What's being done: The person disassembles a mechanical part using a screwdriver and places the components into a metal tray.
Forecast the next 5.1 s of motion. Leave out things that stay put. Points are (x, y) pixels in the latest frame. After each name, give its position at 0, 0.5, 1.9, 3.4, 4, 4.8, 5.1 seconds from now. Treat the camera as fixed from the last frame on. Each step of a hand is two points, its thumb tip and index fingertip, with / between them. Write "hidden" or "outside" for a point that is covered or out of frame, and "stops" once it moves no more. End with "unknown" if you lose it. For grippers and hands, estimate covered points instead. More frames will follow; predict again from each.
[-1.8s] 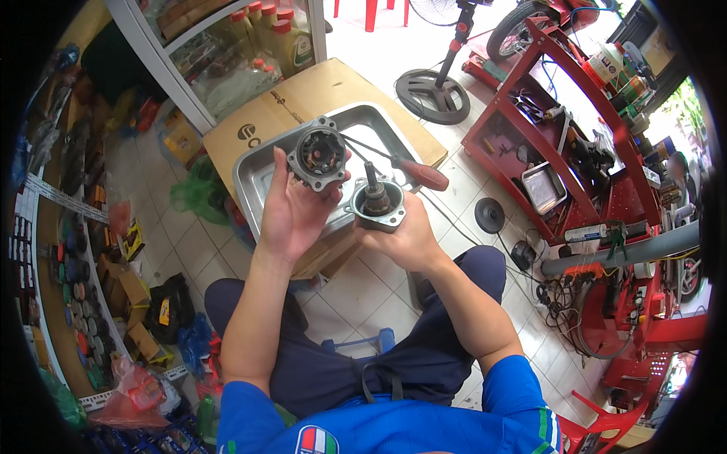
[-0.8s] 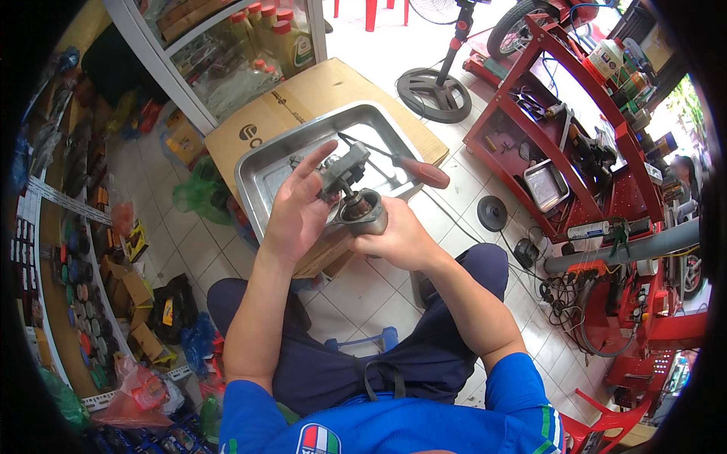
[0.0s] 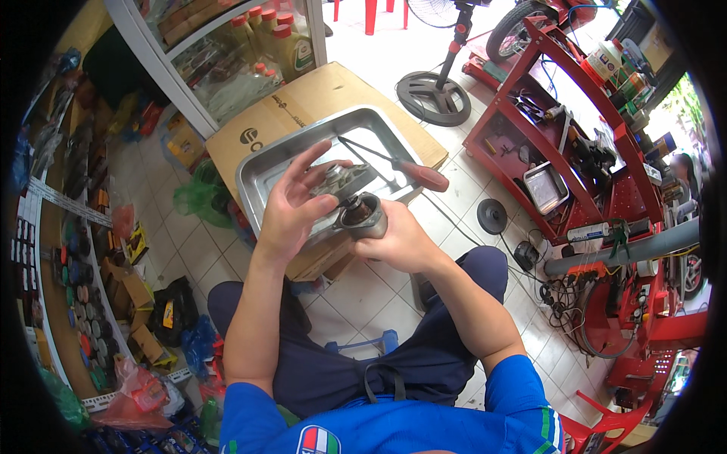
grey metal motor end cap: (346, 185) (357, 196) (376, 181) (360, 195) (352, 206) (366, 187) (360, 194)
cylindrical motor housing with shaft: (363, 216) (371, 220) (380, 206) (369, 218) (365, 225) (376, 211) (369, 217)
left hand: (333, 201)/(328, 144) (350, 217)/(342, 151) (319, 179)/(331, 150) (329, 192)/(340, 155) (313, 184)/(340, 160) (332, 209)/(328, 159) (342, 218)/(338, 154)
right hand: (356, 247)/(353, 230) (358, 243)/(357, 229) (362, 220)/(360, 204) (352, 238)/(349, 214) (350, 247)/(345, 220) (359, 229)/(355, 208) (353, 239)/(348, 211)

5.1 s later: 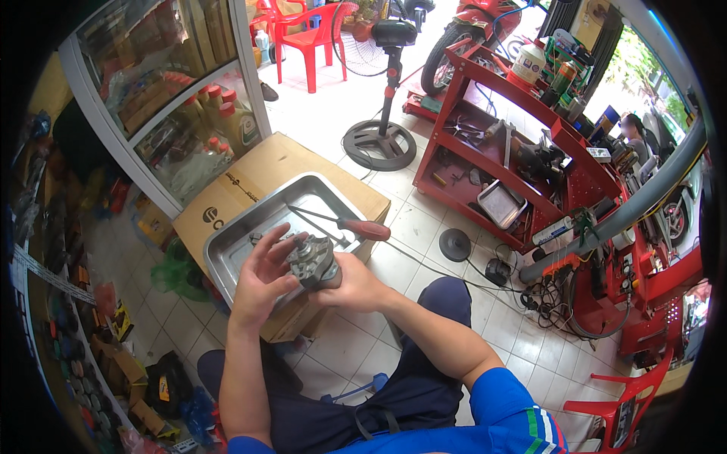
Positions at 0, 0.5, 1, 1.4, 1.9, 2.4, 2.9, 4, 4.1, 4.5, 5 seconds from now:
grey metal motor end cap: (311, 258) (308, 261) (307, 261) (307, 261) (308, 258) (320, 243) (309, 271) (308, 255) (315, 248) (312, 256) (318, 241)
cylindrical motor housing with shaft: (325, 276) (324, 278) (324, 278) (324, 278) (325, 276) (331, 262) (325, 281) (323, 269) (327, 265) (326, 270) (328, 260)
left hand: (298, 281)/(287, 225) (301, 287)/(291, 223) (303, 289)/(290, 223) (302, 289)/(290, 223) (297, 284)/(286, 223) (285, 267)/(274, 224) (307, 295)/(292, 224) (303, 275)/(287, 225) (297, 268)/(285, 225) (297, 273)/(283, 224) (287, 266)/(276, 225)
right hand: (313, 298)/(306, 274) (314, 301)/(305, 275) (315, 303)/(304, 276) (314, 302)/(307, 277) (314, 298)/(306, 273) (316, 280)/(316, 262) (313, 303)/(304, 277) (312, 287)/(308, 263) (315, 281)/(312, 258) (314, 290)/(309, 265) (313, 280)/(312, 260)

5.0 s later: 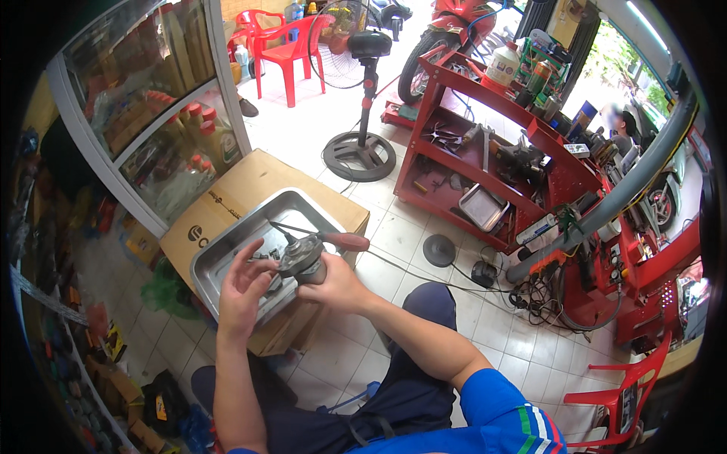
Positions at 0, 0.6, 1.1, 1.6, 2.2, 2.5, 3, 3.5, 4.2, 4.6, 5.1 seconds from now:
grey metal motor end cap: (301, 254) (292, 270) (291, 275) (301, 255) (296, 263) (296, 263) (290, 273) (296, 266) (302, 254) (286, 281) (299, 257)
cylindrical motor housing with shaft: (311, 272) (307, 282) (304, 290) (311, 273) (309, 276) (309, 277) (305, 285) (307, 279) (311, 269) (300, 292) (310, 272)
left hand: (272, 280)/(259, 241) (276, 279)/(270, 241) (291, 292)/(269, 240) (278, 277)/(264, 241) (267, 268)/(263, 240) (266, 269)/(259, 243) (285, 289)/(269, 242) (277, 288)/(261, 246) (274, 275)/(261, 241) (293, 301)/(273, 242) (268, 273)/(259, 244)
right hand: (298, 293)/(296, 273) (297, 301)/(290, 273) (296, 310)/(286, 280) (299, 291)/(297, 268) (299, 295)/(295, 272) (299, 295)/(296, 271) (295, 306)/(286, 281) (297, 299)/(290, 274) (299, 289)/(297, 266) (294, 313)/(285, 285) (298, 292)/(296, 267)

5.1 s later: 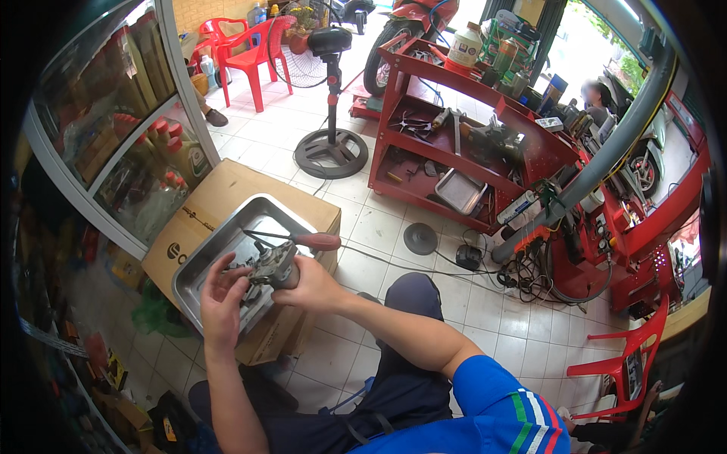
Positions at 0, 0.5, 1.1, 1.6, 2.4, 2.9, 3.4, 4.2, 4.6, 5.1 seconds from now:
grey metal motor end cap: (273, 263) (265, 283) (261, 283) (272, 268) (266, 277) (265, 280) (272, 269) (263, 287) (272, 270) (265, 283)
cylindrical motor housing with shaft: (285, 277) (280, 294) (277, 296) (285, 280) (282, 288) (282, 291) (284, 281) (279, 297) (285, 282) (280, 292)
left hand: (244, 282)/(232, 254) (258, 303)/(244, 251) (265, 303)/(241, 251) (242, 280)/(234, 251) (258, 302)/(242, 251) (259, 300)/(238, 252) (247, 285)/(237, 253) (261, 309)/(243, 251) (250, 290)/(233, 254) (251, 294)/(245, 251)
right hand: (276, 298)/(271, 274) (272, 316)/(263, 290) (273, 318)/(261, 292) (273, 300)/(266, 275) (273, 308)/(265, 283) (274, 313)/(264, 288) (274, 300)/(268, 276) (274, 319)/(265, 294) (275, 301)/(269, 278) (276, 316)/(264, 291)

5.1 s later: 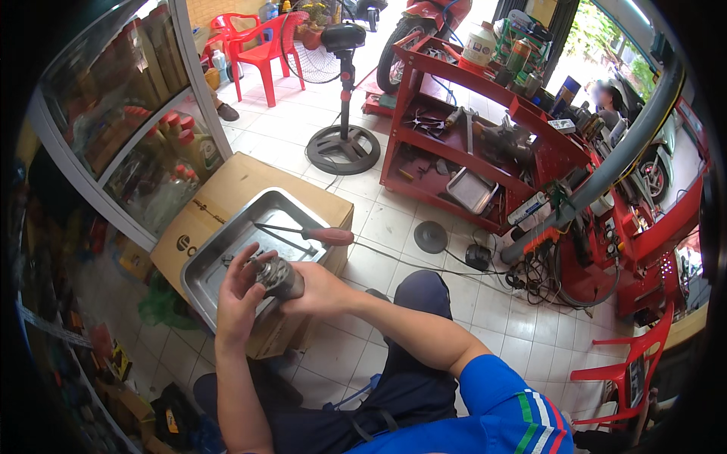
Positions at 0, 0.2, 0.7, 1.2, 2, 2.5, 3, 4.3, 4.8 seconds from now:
grey metal motor end cap: (276, 277) (285, 261) (272, 285) (283, 257) (272, 286) (284, 262) (272, 282) (275, 265) (275, 278)
cylindrical motor housing with shaft: (291, 286) (298, 274) (289, 296) (297, 270) (290, 295) (297, 274) (287, 295) (291, 273) (290, 287)
left hand: (262, 287)/(257, 244) (251, 273)/(247, 243) (284, 304)/(262, 246) (263, 282)/(246, 246) (253, 278)/(257, 247) (253, 281)/(245, 247) (282, 305)/(261, 248) (269, 296)/(245, 246) (281, 303)/(258, 245)
right hand: (286, 310)/(274, 284) (288, 294)/(280, 270) (283, 317)/(277, 293) (287, 292)/(281, 271) (286, 314)/(275, 290) (287, 295)/(279, 273) (282, 316)/(273, 295) (285, 299)/(277, 275) (285, 311)/(279, 293)

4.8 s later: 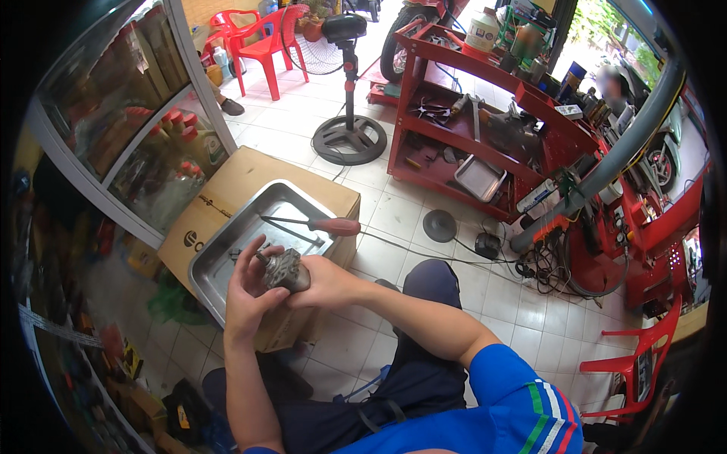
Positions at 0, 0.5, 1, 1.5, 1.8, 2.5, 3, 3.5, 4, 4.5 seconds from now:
grey metal motor end cap: (282, 270) (279, 263) (281, 250) (286, 256) (199, 250) (228, 264) (266, 271) (280, 274) (282, 273) (300, 199)
cylindrical motor housing with shaft: (298, 279) (295, 273) (299, 262) (307, 268) (302, 274) (301, 288) (297, 291) (304, 287) (297, 288) (305, 218)
left hand: (288, 295)/(264, 237) (287, 280)/(255, 234) (285, 260)/(257, 228) (289, 272)/(272, 235) (194, 256)/(193, 232) (205, 283)/(225, 238) (265, 295)/(262, 247) (281, 296)/(273, 249) (280, 299)/(272, 247) (238, 279)/(230, 261)
right hand: (293, 303)/(287, 285) (290, 295)/(286, 272) (296, 283)/(301, 260) (299, 290)/(305, 265) (303, 294)/(299, 269) (303, 320)/(286, 292) (301, 319)/(288, 296) (299, 313)/(294, 290) (293, 311)/(287, 294) (279, 233)/(291, 208)

